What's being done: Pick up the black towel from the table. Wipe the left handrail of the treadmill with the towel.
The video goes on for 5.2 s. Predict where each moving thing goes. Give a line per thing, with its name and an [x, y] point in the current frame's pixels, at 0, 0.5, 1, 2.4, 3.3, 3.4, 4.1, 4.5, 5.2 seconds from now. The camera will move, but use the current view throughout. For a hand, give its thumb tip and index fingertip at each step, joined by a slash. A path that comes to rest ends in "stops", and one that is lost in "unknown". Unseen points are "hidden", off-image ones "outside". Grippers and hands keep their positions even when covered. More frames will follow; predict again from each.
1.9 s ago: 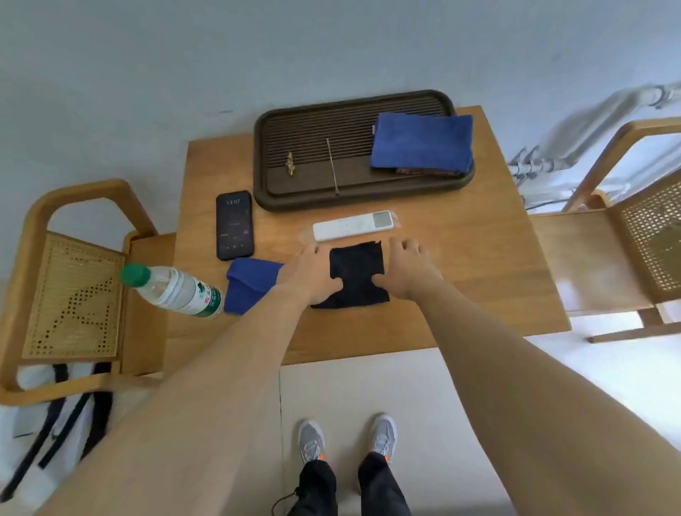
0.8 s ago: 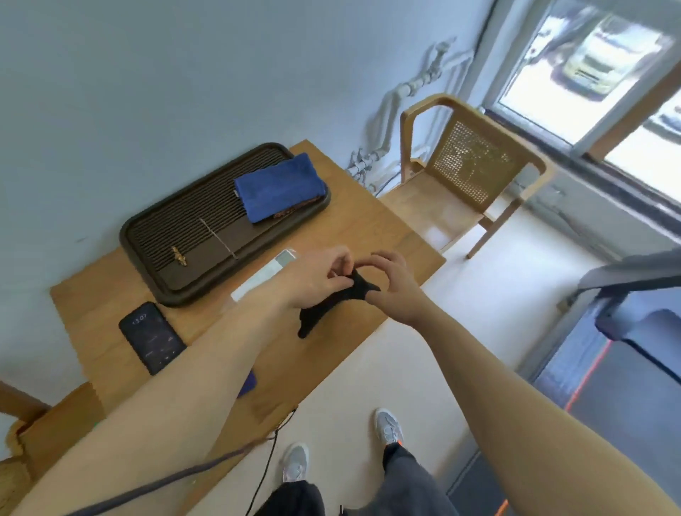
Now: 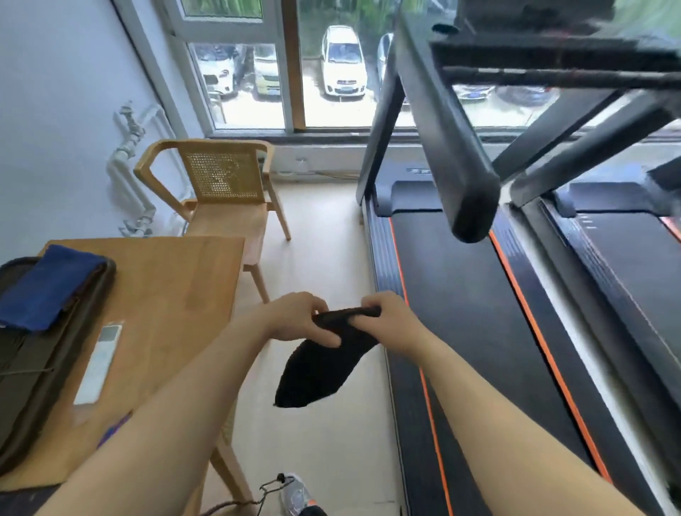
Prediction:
black towel: [322, 359] [495, 285] [470, 192] [484, 198] [472, 188] [465, 168] [477, 195] [448, 165] [464, 173]
left hand: [340, 340]/[327, 332] [450, 248]/[433, 248] [460, 143]/[442, 146] [484, 161]/[459, 137] [469, 136]/[449, 142] [458, 123]/[440, 129] [480, 139]/[452, 162] [456, 107]/[445, 137] [466, 112]/[445, 153]
right hand: [353, 320]/[370, 328] [548, 220]/[558, 220] [505, 170]/[507, 157] [498, 190]/[474, 189] [480, 147]/[459, 163] [474, 127]/[458, 145] [481, 166]/[467, 181] [462, 127]/[432, 159] [461, 133]/[457, 155]

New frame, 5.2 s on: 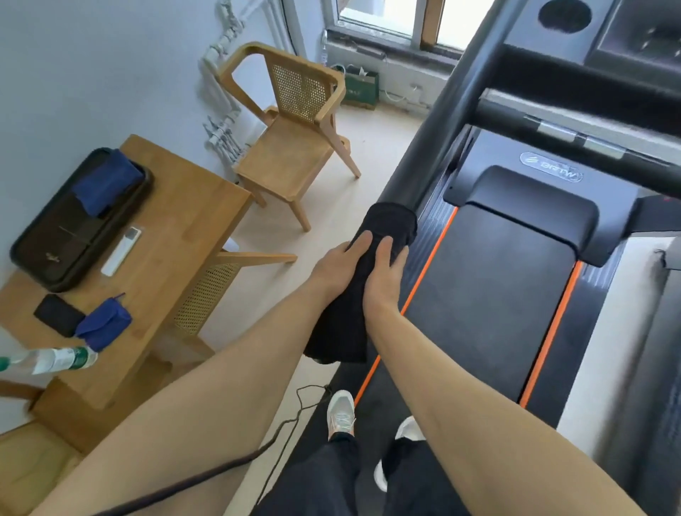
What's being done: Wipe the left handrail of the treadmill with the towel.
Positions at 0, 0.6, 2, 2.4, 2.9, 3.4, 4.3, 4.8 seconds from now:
black towel: [355, 287] [416, 189] [453, 102] [498, 34] [486, 49] [527, 18] [537, 17] [535, 18]
left hand: [373, 230]/[371, 245] [419, 146]/[403, 172] [452, 65]/[458, 93] outside/[502, 14] [476, 25]/[476, 55] outside outside [526, 10]/outside
right hand: [386, 238]/[404, 245] [446, 142]/[445, 160] [463, 46]/[481, 16] outside [486, 9]/outside outside outside [542, 18]/outside

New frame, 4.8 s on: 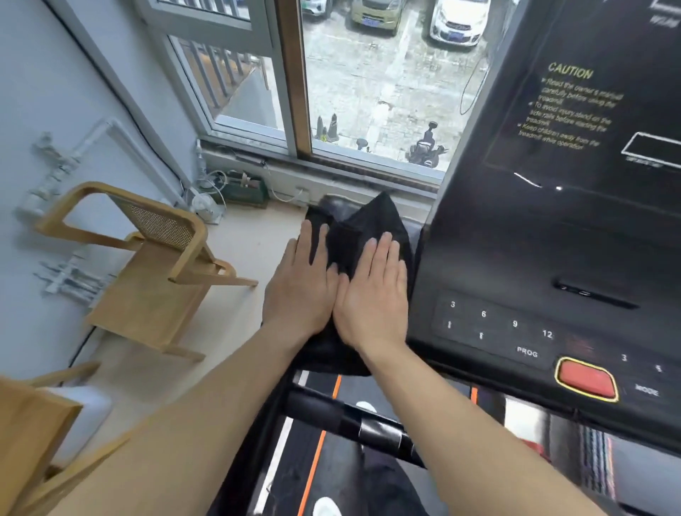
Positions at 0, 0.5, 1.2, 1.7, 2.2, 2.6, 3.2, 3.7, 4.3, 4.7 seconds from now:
black towel: [343, 271] [353, 254] [339, 298] [359, 304] [362, 296] [358, 286] [358, 287] [354, 279] [351, 281] [366, 278]
left hand: [331, 265]/[319, 227] [350, 207]/[343, 196] [329, 287]/[329, 250] [346, 293]/[336, 258] [352, 275]/[321, 221] [346, 278]/[314, 224] [346, 274]/[322, 224] [349, 278]/[352, 243] [345, 288]/[351, 259] [358, 284]/[356, 245]
right hand: [349, 275]/[379, 243] [364, 217]/[399, 196] [333, 310]/[347, 265] [376, 310]/[397, 305] [381, 282]/[382, 254] [366, 264]/[370, 232] [385, 260]/[385, 248] [356, 296]/[363, 290] [345, 309]/[365, 288] [362, 314]/[395, 269]

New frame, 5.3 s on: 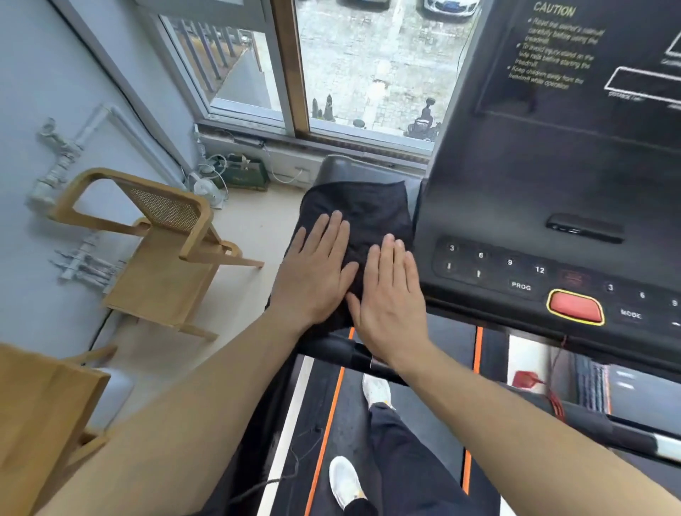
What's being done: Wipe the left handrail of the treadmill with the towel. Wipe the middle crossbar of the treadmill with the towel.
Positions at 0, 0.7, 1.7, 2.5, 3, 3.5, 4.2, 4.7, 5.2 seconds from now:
black towel: [358, 255] [342, 294] [350, 372] [356, 353] [359, 358] [373, 369] [401, 363] [422, 367] [453, 381]
left hand: [350, 261]/[339, 224] [327, 317]/[323, 273] [366, 386]/[364, 341] [336, 357]/[340, 346] [349, 366]/[349, 351] [361, 383]/[361, 359] [389, 372]/[392, 368] [415, 371]/[415, 364] [451, 386]/[451, 377]
right hand: [354, 292]/[382, 249] [388, 290]/[376, 291] [418, 403]/[429, 379] [378, 368]/[378, 361] [365, 377]/[374, 361] [387, 388]/[388, 372] [431, 387]/[435, 375] [439, 388]/[443, 377] [477, 411]/[484, 399]

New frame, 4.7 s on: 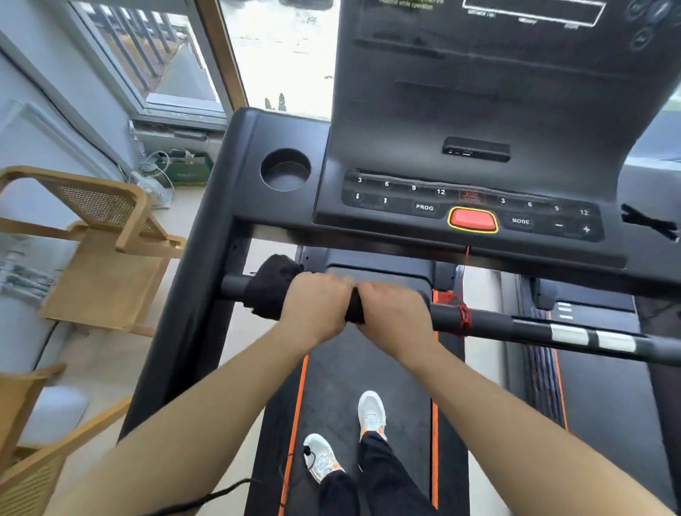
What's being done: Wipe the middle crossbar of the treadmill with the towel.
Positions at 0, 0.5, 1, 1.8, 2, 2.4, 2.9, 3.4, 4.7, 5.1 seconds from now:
black towel: [347, 300] [377, 308] [390, 331] [374, 306] [395, 310] [462, 342] [541, 340] [517, 333] [533, 327] [552, 330]
left hand: [340, 304]/[341, 298] [376, 314]/[375, 305] [386, 335]/[381, 322] [394, 348]/[381, 297] [379, 302]/[382, 270] [452, 325]/[454, 317] [505, 287]/[498, 267] [501, 339]/[498, 317] [513, 334]/[516, 326] [535, 335]/[536, 327]
right hand: [366, 319]/[367, 306] [399, 332]/[405, 320] [403, 336]/[404, 327] [405, 350]/[412, 308] [427, 310]/[426, 294] [489, 335]/[484, 329] [590, 301]/[578, 294] [530, 349]/[536, 327] [543, 344]/[547, 333] [562, 340]/[572, 335]

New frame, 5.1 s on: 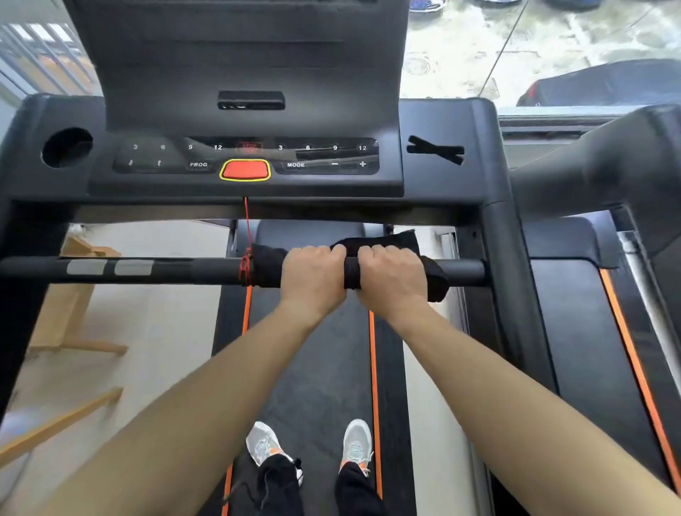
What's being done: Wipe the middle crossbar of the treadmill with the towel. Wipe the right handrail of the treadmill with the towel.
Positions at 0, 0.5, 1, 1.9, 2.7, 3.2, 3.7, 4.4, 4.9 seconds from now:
black towel: [352, 269] [367, 271] [387, 270] [394, 297] [394, 295] [408, 276] [396, 267] [468, 141] [462, 112]
left hand: [336, 277]/[332, 269] [356, 274]/[354, 265] [366, 280]/[367, 269] [405, 297]/[403, 286] [408, 294]/[405, 282] [398, 276]/[396, 252] [385, 243]/[386, 237] [475, 139]/[446, 117] [460, 93]/[448, 108]
right hand: [370, 279]/[371, 271] [376, 283]/[380, 271] [409, 283]/[408, 274] [413, 293]/[421, 280] [418, 286]/[421, 273] [426, 296]/[418, 263] [431, 248]/[428, 241] [476, 156]/[506, 135] [476, 93]/[464, 108]

